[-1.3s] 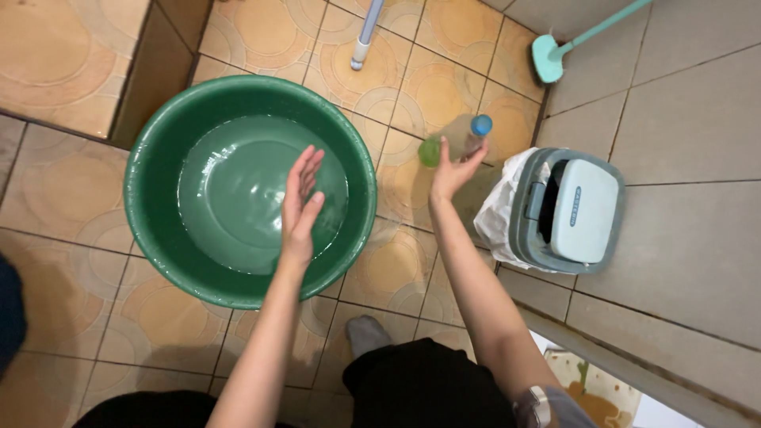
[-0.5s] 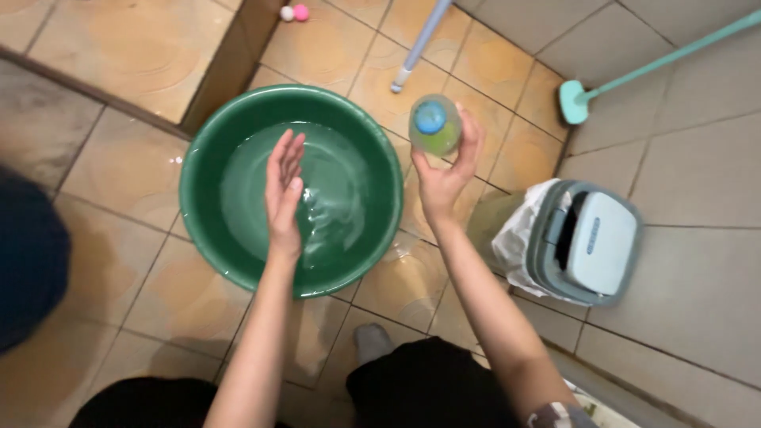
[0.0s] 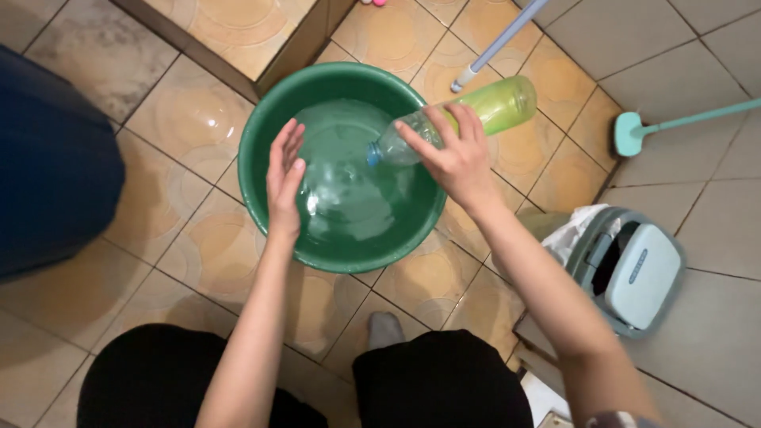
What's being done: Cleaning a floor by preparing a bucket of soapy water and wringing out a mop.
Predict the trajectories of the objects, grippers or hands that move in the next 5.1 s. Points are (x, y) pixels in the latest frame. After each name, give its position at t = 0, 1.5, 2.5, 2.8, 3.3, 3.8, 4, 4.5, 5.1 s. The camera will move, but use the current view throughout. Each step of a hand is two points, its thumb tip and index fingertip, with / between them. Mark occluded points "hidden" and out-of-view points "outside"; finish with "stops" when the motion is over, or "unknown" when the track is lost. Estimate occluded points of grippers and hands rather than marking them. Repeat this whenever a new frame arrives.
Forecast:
clear bottle of green soap with blue cap: (461, 119) (408, 122) (491, 147) (440, 161) (459, 136) (503, 150) (525, 163) (538, 187) (525, 185)
left hand: (301, 161)/(291, 121) (280, 163)/(271, 126) (289, 160)/(279, 122) (293, 159)/(285, 122) (302, 157)/(293, 118) (367, 164)/(362, 129) (414, 169)/(413, 135) (461, 179)/(466, 147) (447, 175)/(452, 144)
right hand: (426, 145)/(401, 120) (368, 163)/(330, 147) (453, 162)/(425, 132) (410, 178)/(377, 155) (442, 154)/(473, 98) (487, 157)/(538, 135) (508, 165)/(565, 156) (528, 176)/(577, 192) (518, 174)/(563, 189)

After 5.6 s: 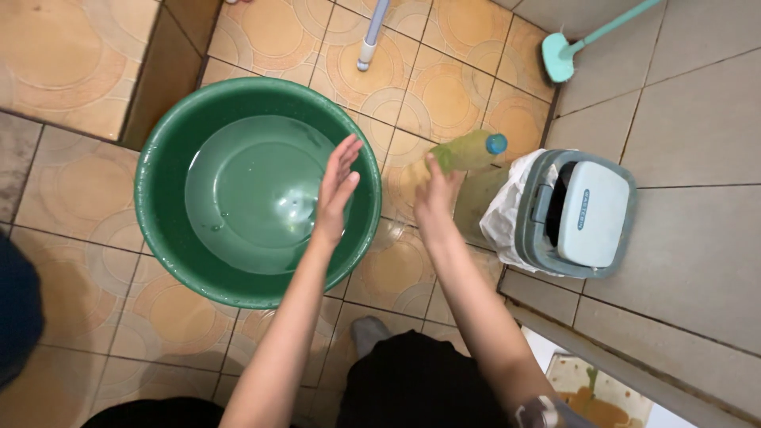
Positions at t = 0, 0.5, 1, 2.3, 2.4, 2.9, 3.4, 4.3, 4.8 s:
green plastic basin: (258, 193) (258, 193) (258, 193) (268, 200) (269, 203) (259, 198) (243, 197) hidden hidden
left hand: (356, 175)/(351, 136) (232, 201)/(220, 162) (143, 236)/(124, 213) (152, 230)/(168, 230) (150, 231)/(166, 229) (120, 230)/(148, 237) outside/(30, 241) unknown
right hand: (433, 156)/(461, 157) (364, 171)/(383, 138) (349, 153)/(362, 124) (358, 133)/(371, 142) (360, 137)/(371, 145) (368, 127)/(377, 139) (426, 99)/(435, 120) unknown

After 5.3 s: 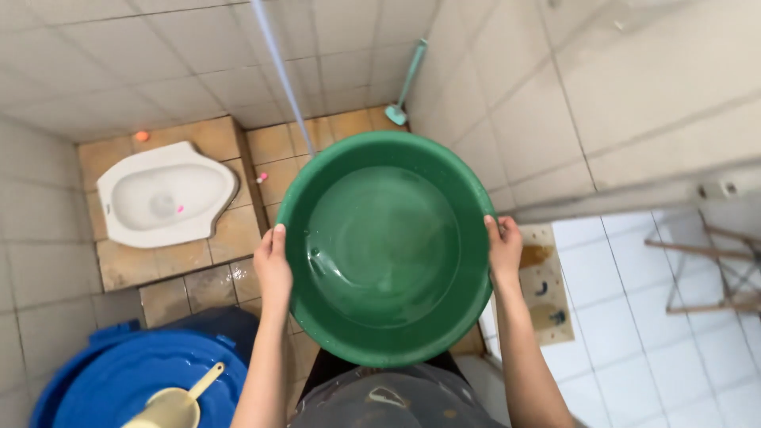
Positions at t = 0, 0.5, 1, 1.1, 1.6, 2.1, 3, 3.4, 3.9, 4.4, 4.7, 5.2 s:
green plastic basin: (385, 248) (453, 283) (550, 328) (573, 334) (673, 341) (724, 300) outside outside outside outside outside outside
left hand: (278, 227)/(287, 234) (364, 229)/(361, 231) (478, 255)/(473, 263) (505, 260)/(496, 262) (631, 251)/(610, 253) (699, 206)/(678, 217) outside outside outside outside outside outside
right hand: (489, 216)/(487, 223) (560, 288)/(555, 294) (657, 360)/(649, 368) (679, 368)/(668, 376) outside/(753, 409) outside outside outside outside outside outside outside

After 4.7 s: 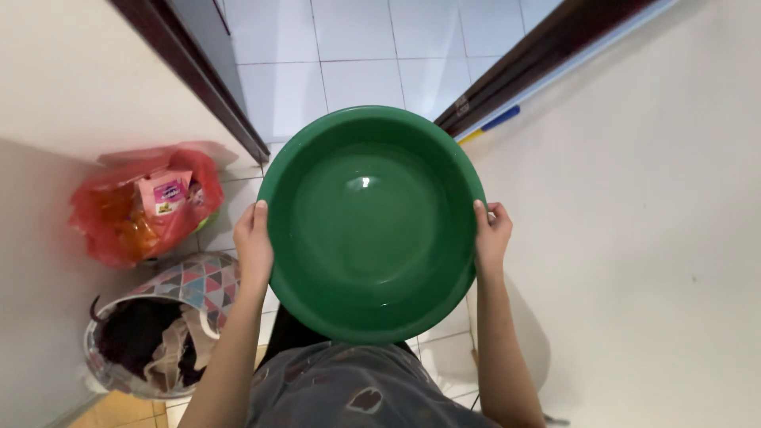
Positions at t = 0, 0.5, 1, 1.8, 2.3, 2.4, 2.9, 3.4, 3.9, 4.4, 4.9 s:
green plastic basin: (372, 225) (367, 166) (362, 148) (358, 164) (361, 168) (361, 167) (363, 169) (361, 168) stops
left hand: (259, 202)/(269, 213) (272, 127)/(280, 140) (287, 114)/(294, 127) (310, 141)/(313, 148) (317, 148)/(318, 155) (319, 145)/(320, 150) (322, 148)/(323, 155) (322, 147)/(321, 152) (321, 150)/(319, 155) (332, 118)/(336, 118) (347, 71)/(351, 67)
right hand: (478, 204)/(478, 214) (460, 135)/(460, 147) (437, 118)/(438, 129) (411, 145)/(412, 151) (405, 157)/(405, 162) (405, 157)/(406, 163) (403, 158)/(404, 163) (401, 158)/(402, 165) (401, 159)/(402, 165) (400, 128)/(401, 125) (417, 83)/(417, 77)

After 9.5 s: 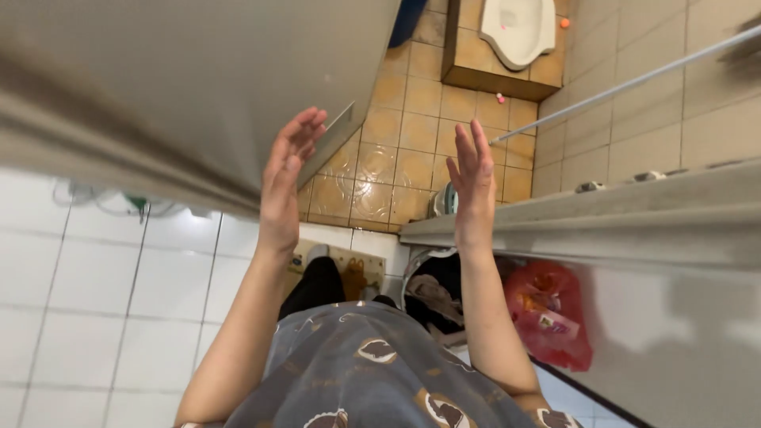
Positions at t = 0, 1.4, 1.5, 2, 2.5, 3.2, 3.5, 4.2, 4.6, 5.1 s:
string mop with blue handle and orange clamp: (636, 82) (636, 82) (636, 82) (636, 82) (636, 82) (636, 82) (686, 92) (644, 114) (607, 128) (511, 115)
left hand: (298, 156)/(312, 111) outside outside outside outside outside outside outside outside outside/(676, 39)
right hand: (490, 163)/(477, 124) (649, 9)/(643, 12) outside/(657, 0) outside outside outside (741, 46)/(756, 57) (718, 53)/(724, 62) (659, 82)/(662, 98) (569, 71)/(567, 89)

